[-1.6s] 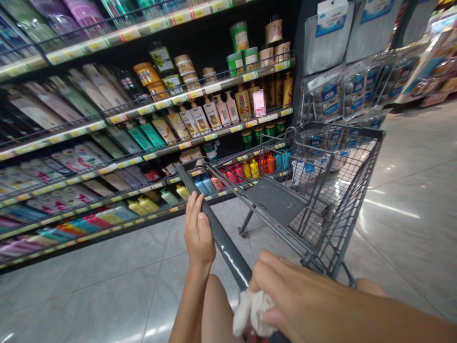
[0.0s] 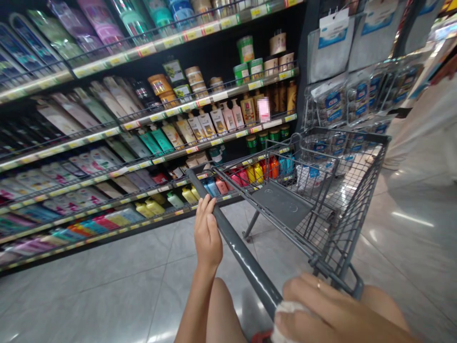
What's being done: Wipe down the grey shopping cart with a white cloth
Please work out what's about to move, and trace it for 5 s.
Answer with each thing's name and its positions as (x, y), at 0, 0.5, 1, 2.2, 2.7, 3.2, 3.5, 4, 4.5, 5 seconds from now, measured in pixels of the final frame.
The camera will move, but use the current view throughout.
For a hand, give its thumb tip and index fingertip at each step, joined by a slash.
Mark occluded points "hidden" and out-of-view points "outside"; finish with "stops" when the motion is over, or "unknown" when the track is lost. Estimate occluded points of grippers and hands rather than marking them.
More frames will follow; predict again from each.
grey shopping cart: (300, 205) (299, 203) (300, 203) hidden (281, 197) (280, 200) (280, 199) (279, 199) (269, 202) (269, 202)
white cloth: hidden hidden (338, 291) (284, 263) (293, 242) (296, 251) (287, 253) (293, 231) (236, 305) (279, 263)
left hand: (210, 216)/(215, 199) (282, 324)/(284, 287) (267, 319)/(278, 298) unknown

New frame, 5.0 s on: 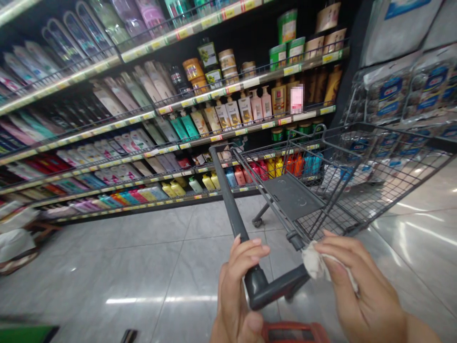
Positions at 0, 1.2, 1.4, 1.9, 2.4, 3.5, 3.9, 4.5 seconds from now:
grey shopping cart: (311, 195) (310, 196) (309, 196) (304, 192) (313, 195) (321, 191) (323, 194) (325, 194)
white cloth: (318, 262) (310, 300) (302, 301) (286, 304) (354, 283) (323, 281) (324, 278) (327, 268)
left hand: (261, 335)/(259, 265) (250, 329)/(268, 267) (253, 332)/(272, 271) (254, 317)/(270, 268) (262, 306)/(268, 267) (261, 291)/(276, 274) (263, 285)/(277, 274) (260, 283)/(275, 282)
right hand: (328, 262)/(312, 255) (322, 302)/(320, 319) unknown

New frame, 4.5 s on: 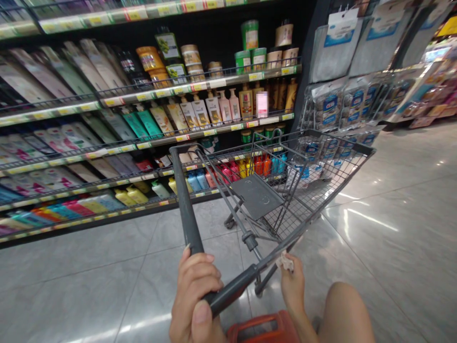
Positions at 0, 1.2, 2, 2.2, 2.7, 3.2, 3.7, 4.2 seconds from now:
grey shopping cart: (273, 196) (276, 191) (279, 185) (279, 184) (281, 182) stops
white cloth: (286, 262) (282, 267) (304, 245) (308, 240) (324, 225) (306, 220) (301, 216) (297, 217)
right hand: (282, 264)/(284, 257) (279, 254)/(279, 258) unknown

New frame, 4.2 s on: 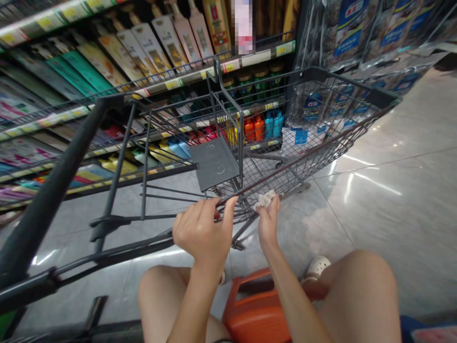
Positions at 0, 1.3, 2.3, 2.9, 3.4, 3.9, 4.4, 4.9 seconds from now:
grey shopping cart: (228, 164) (225, 166) (203, 176) (186, 175) (175, 169) (175, 165) (176, 162) (176, 159)
white cloth: (264, 200) (256, 201) (239, 214) (235, 204) (232, 190) (226, 186) (222, 181) (218, 178)
left hand: (233, 198)/(220, 204) (233, 197)/(220, 204) (205, 215)/(193, 223) (193, 204)/(182, 213) (191, 186)/(183, 195) (194, 176)/(188, 188) (195, 170)/(189, 181) (194, 170)/(189, 180)
right hand: (259, 205)/(271, 190) (255, 204)/(258, 205) (239, 216)/(241, 210) (232, 198)/(234, 200) (231, 184)/(235, 182) (223, 192)/(230, 177) (217, 184)/(220, 177) (216, 183)/(218, 178)

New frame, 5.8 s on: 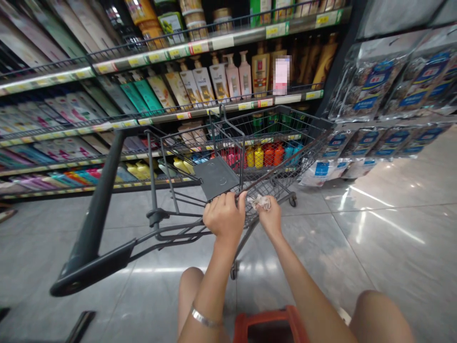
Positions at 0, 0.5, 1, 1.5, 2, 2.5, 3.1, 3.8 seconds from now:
grey shopping cart: (227, 179) (226, 168) (228, 162) (226, 165) (220, 161) (223, 161) (228, 160) (228, 157)
white cloth: (262, 203) (254, 205) (270, 200) (263, 164) (257, 173) (258, 173) (258, 173) (290, 150)
left hand: (244, 192)/(233, 200) (239, 194)/(231, 200) (232, 195)/(231, 202) (231, 193)/(233, 203) (230, 193)/(233, 204) (227, 193)/(229, 203) (224, 193)/(223, 207) (219, 196)/(218, 208)
right hand: (255, 202)/(258, 200) (253, 206)/(254, 202) (267, 199)/(269, 199) (269, 174)/(258, 157) (259, 170)/(254, 175) (260, 168)/(259, 174) (258, 167)/(258, 176) (293, 145)/(290, 151)

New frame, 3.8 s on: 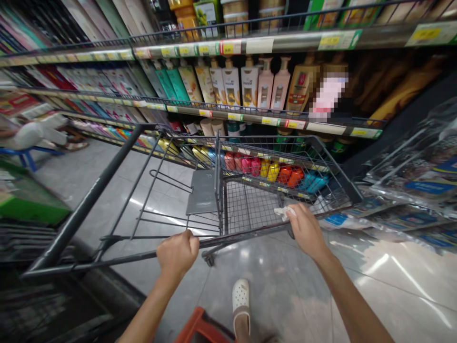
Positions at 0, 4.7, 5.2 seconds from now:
white cloth: (283, 212) (283, 229) (292, 234)
right hand: (289, 211)/(284, 213) (284, 233)/(284, 227) (291, 236)/(295, 233)

